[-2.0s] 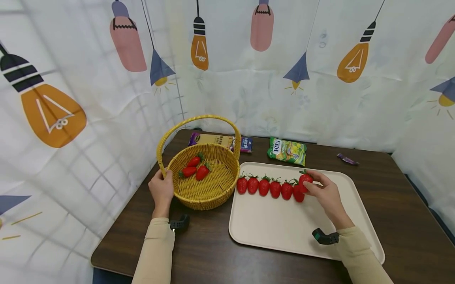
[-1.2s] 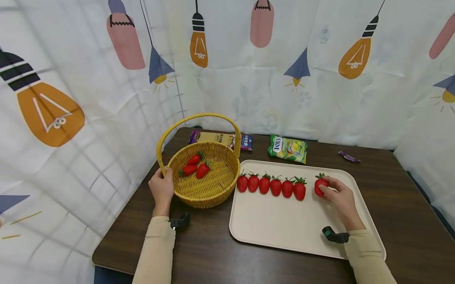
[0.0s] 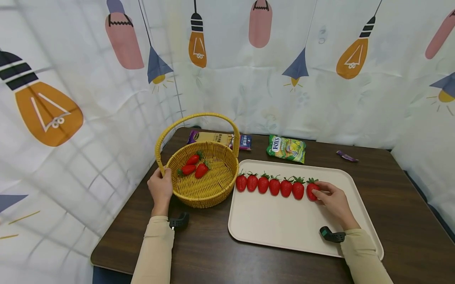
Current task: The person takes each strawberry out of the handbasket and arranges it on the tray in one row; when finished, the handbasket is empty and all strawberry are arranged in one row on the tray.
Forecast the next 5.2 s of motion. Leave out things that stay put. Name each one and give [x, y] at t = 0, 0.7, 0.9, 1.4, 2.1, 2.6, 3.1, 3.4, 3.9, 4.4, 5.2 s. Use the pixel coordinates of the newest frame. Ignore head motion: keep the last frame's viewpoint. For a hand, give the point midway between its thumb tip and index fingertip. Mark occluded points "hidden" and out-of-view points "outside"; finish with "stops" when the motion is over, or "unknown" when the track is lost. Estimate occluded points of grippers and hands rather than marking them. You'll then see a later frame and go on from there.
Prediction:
red strawberry with green leaves: [201, 170] [201, 170] [201, 170] [201, 170] [201, 170] [201, 170] [201, 170] [201, 170] [201, 170] [201, 170] [198, 180]
right hand: [310, 187] [309, 188] [317, 184] [310, 178] [250, 160] [211, 156] [198, 155] [199, 151] [198, 155] [195, 161] [189, 177]

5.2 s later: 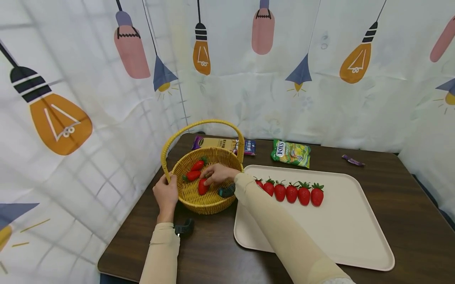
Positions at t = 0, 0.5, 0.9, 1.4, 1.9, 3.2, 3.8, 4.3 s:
red strawberry with green leaves: [203, 186] [203, 196] [202, 199] [201, 198] [201, 196] [223, 182] [251, 183] [283, 182]
right hand: [195, 183] [193, 193] [190, 200] [189, 202] [188, 196] [212, 180] [242, 180] [275, 182]

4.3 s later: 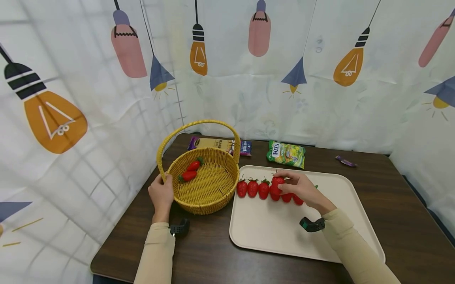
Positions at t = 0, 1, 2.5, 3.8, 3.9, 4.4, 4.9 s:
red strawberry with green leaves: [278, 182] [319, 188] [326, 197] stops
right hand: [270, 182] [315, 186] [323, 193] [324, 191] [327, 190] [313, 175] [259, 169]

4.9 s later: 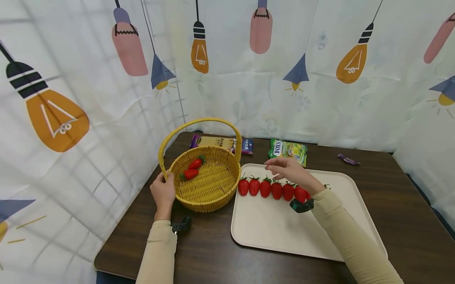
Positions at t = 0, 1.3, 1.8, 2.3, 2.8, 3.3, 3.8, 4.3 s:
red strawberry with green leaves: [191, 174] [191, 174] [191, 174] [191, 174] [191, 174] [190, 175] [186, 180] [183, 192]
right hand: [261, 167] [193, 164] [194, 164] [186, 163] [185, 163] [181, 170] [178, 179] [174, 189]

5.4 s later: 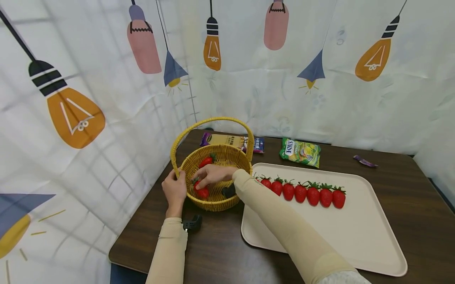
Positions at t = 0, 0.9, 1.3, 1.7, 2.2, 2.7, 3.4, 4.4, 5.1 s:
red strawberry with green leaves: [202, 192] [219, 179] [235, 177] [252, 175] [284, 175] [317, 181] [341, 189] [357, 197] [354, 199]
right hand: [186, 186] [204, 174] [222, 173] [240, 171] [276, 172] [310, 176] [338, 185] [354, 193] [351, 196]

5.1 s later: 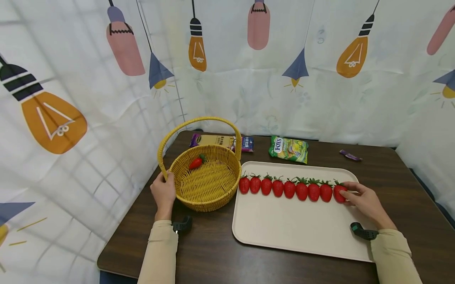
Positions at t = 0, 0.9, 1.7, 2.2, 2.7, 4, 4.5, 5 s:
right hand: [338, 190] [340, 187] [327, 173] [277, 166] [238, 168] [196, 166] [190, 164] [185, 161]

